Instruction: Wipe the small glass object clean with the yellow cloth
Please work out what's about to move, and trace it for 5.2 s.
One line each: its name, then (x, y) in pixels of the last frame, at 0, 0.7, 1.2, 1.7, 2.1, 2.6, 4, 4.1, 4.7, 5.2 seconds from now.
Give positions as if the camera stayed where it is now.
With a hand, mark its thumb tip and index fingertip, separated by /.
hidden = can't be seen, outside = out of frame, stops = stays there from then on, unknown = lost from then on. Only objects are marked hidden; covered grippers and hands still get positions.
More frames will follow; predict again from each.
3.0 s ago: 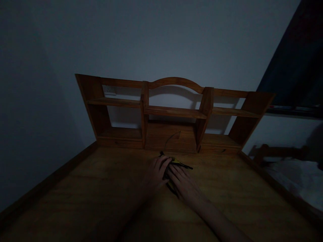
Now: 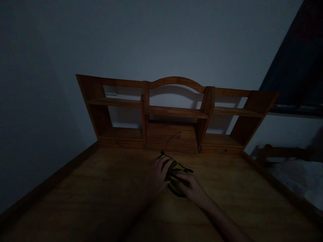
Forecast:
yellow cloth with black trim: (177, 176) (181, 176) (184, 177) (176, 171) (175, 172) (176, 173) (175, 184) stops

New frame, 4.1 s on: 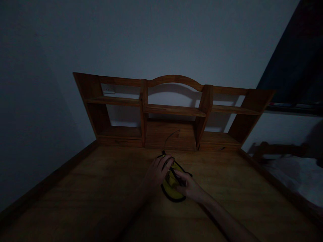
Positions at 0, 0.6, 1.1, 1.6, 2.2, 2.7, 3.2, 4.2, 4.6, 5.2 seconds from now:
left hand: (167, 170)/(174, 159) (167, 172)/(173, 159) (172, 175)/(173, 158) (169, 171)/(175, 160) (171, 171)/(178, 163) (169, 171)/(173, 158) (166, 172)/(174, 160) (166, 171)/(174, 160) stops
right hand: (176, 188)/(169, 171) (177, 187)/(165, 170) (177, 194)/(170, 166) (177, 187)/(171, 167) (178, 175)/(174, 168) (177, 178)/(172, 167) (173, 191)/(169, 170) (175, 185)/(170, 172) stops

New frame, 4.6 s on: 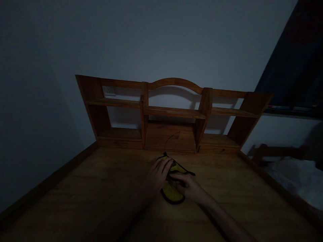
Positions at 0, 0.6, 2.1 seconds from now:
yellow cloth with black trim: (174, 182) (173, 182) (175, 175)

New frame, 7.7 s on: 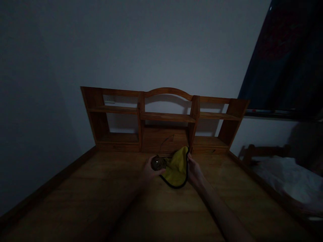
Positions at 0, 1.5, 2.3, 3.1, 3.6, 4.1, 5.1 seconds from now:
small clear glass: (158, 163) (165, 171) (169, 177) (168, 174) (168, 175) (163, 170) (182, 160)
yellow cloth with black trim: (177, 169) (170, 178) (166, 189) (160, 193) (168, 198) (174, 184) (219, 196)
left hand: (164, 170)/(158, 157) (170, 181)/(165, 160) (172, 184)/(172, 165) (171, 187)/(168, 162) (171, 189)/(170, 164) (166, 178)/(163, 160) (186, 168)/(181, 154)
right hand: (187, 156)/(184, 152) (176, 166)/(174, 159) (173, 171)/(169, 168) (173, 164)/(166, 166) (173, 165)/(171, 174) (181, 166)/(179, 162) (243, 178)/(240, 176)

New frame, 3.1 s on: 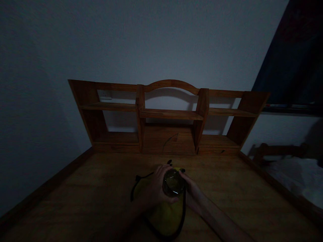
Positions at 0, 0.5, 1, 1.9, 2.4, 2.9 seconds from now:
small clear glass: (173, 184) (174, 185) (168, 177) (189, 164) (207, 158) hidden
yellow cloth with black trim: (165, 208) (175, 214) (182, 197) (233, 207) (232, 199) (238, 201)
left hand: (178, 200)/(174, 169) (177, 201)/(175, 171) (171, 187)/(167, 165) (194, 174)/(188, 157) (213, 167)/(205, 154) unknown
right hand: (179, 172)/(171, 174) (180, 173)/(177, 182) (189, 175)/(186, 168) (265, 188)/(259, 184) (260, 201)/(253, 183) (273, 203)/(268, 194)

